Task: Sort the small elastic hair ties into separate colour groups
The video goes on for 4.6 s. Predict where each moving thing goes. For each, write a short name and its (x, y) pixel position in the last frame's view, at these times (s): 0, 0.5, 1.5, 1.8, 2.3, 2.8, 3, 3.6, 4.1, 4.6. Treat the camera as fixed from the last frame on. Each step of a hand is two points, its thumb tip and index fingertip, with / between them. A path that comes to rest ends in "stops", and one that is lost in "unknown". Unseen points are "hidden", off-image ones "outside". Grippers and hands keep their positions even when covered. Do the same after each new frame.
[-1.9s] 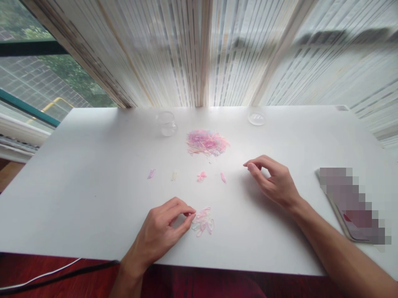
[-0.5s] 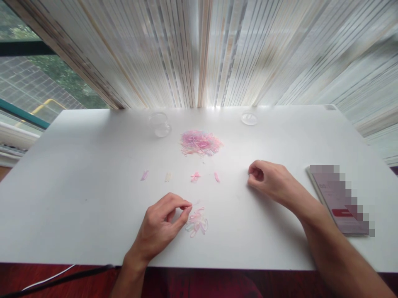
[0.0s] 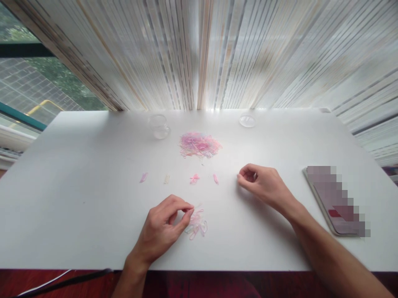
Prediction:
purple hair tie: (195, 208) (194, 208) (196, 208) (195, 208) (195, 209) (210, 207) (210, 206) (167, 182) (143, 177) (144, 178)
left hand: (189, 210)/(193, 212) (189, 208)/(193, 211) (190, 210)/(194, 211) (189, 209)/(193, 212) (189, 210)/(192, 214) (203, 211)/(206, 210) (203, 209)/(207, 209) (164, 185)/(165, 184) (139, 181)/(139, 180) (141, 182)/(141, 181)
right hand: (240, 178)/(242, 183) (242, 174)/(238, 176) (235, 183)/(234, 179) (235, 183)/(232, 178) (223, 197)/(218, 193) (217, 209)/(215, 211) (216, 209)/(215, 211) (225, 195)/(222, 198) (220, 192)/(215, 197) (221, 193)/(215, 198)

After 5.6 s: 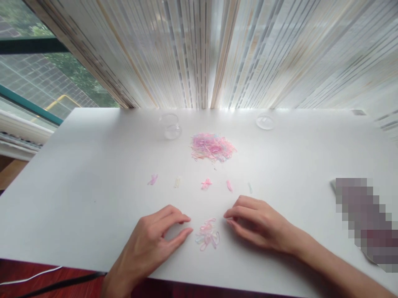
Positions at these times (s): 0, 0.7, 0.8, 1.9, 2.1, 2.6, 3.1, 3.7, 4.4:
pink hair tie: hidden (206, 231) (207, 231) (230, 208) (228, 204) (206, 185) (227, 187) (229, 187) (230, 185)
left hand: (186, 226)/(190, 224) (196, 235)/(202, 238) (198, 234)/(203, 236) (219, 210)/(226, 211) (217, 207)/(223, 208) (200, 188)/(202, 191) (221, 190)/(225, 192) stops
right hand: (233, 220)/(226, 222) (216, 239)/(212, 234) (216, 238)/(211, 233) (241, 206)/(238, 211) (241, 205)/(237, 206) (240, 205)/(234, 208) (251, 187)/(246, 188) (245, 193)/(239, 184) (242, 195)/(233, 185)

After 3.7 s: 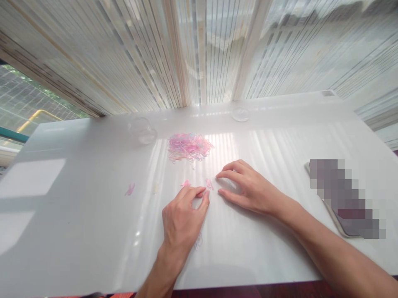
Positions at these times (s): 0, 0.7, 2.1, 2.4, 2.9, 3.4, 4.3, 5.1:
left hand: (202, 193)/(205, 191) (201, 192)/(205, 192) (201, 191)/(207, 182) (202, 191)/(207, 182) (202, 192)/(208, 184) (175, 216)/(185, 208) (184, 242)/(189, 243) (182, 241)/(189, 242)
right hand: (222, 190)/(216, 182) (219, 192)/(210, 184) (221, 192)/(212, 189) (221, 191)/(209, 186) (222, 192)/(213, 190) (221, 188)/(213, 185) (198, 243)/(196, 239) (198, 242)/(196, 241)

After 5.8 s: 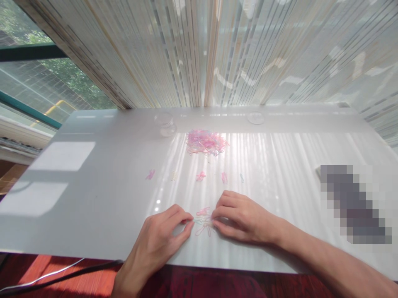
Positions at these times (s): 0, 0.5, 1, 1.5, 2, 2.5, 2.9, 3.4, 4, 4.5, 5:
teal hair tie: (197, 221) (200, 226) (208, 221) (243, 172) (244, 176) stops
left hand: (187, 219)/(192, 223) (190, 224)/(195, 230) (198, 222)/(204, 228) (196, 214)/(199, 218) (194, 212)/(197, 217) (194, 213)/(198, 217) (195, 213)/(198, 217) (194, 214)/(198, 218) (194, 214)/(197, 217) (194, 212)/(196, 217) (199, 217)/(202, 219)
right hand: (215, 222)/(215, 224) (214, 226)/(205, 219) (217, 223)/(212, 224) (252, 172)/(245, 174) (249, 175)/(248, 179) (246, 175)/(243, 178) (243, 178)/(239, 178) (242, 181)/(241, 181) (244, 185)/(243, 180) (236, 192)/(234, 186) (217, 221)/(214, 213)

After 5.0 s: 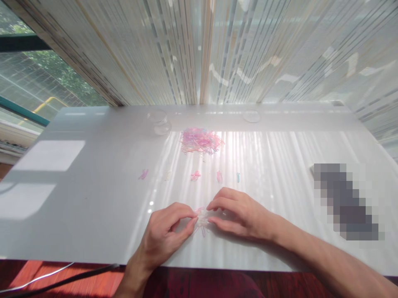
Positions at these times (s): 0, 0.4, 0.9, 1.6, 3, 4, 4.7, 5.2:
pale yellow hair tie: (201, 217) (204, 217) (180, 187) (171, 176) hidden (170, 176) stops
left hand: (193, 218)/(197, 220) (197, 217)/(200, 217) (175, 191)/(178, 193) (164, 181)/(166, 182) (165, 177)/(167, 175) (195, 210)/(200, 212) (191, 210)/(196, 215) (186, 218)/(192, 217)
right hand: (212, 221)/(208, 213) (212, 219)/(210, 219) (218, 209)/(210, 206) (219, 206)/(213, 209) (247, 157)/(242, 156) (240, 167)/(234, 166) (230, 186)/(223, 186) (212, 221)/(210, 220)

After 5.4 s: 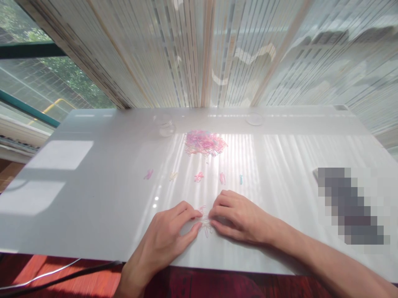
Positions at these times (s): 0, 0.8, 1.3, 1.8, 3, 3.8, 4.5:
light pink hair tie: (205, 219) (207, 220) (207, 218) (211, 207) (216, 185) (225, 180) (223, 178)
left hand: (195, 222)/(202, 219) (196, 219)/(202, 224) (197, 217)/(202, 222) (201, 210)/(207, 210) (210, 186)/(213, 187) (221, 183)/(219, 184) (197, 199)/(205, 197)
right hand: (213, 222)/(212, 223) (214, 219)/(212, 222) (212, 218)/(210, 220) (220, 208)/(215, 208) (244, 170)/(240, 173) (241, 174)/(237, 177) (238, 182)/(229, 182)

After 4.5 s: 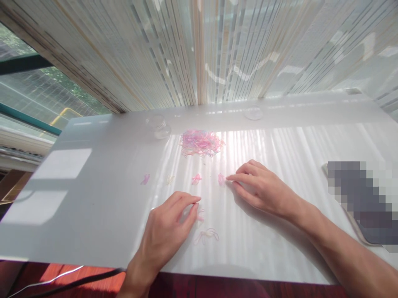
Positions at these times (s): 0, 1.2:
left hand: (193, 205)/(201, 202) (192, 230)/(198, 233)
right hand: (236, 183)/(227, 184) (211, 242)/(210, 231)

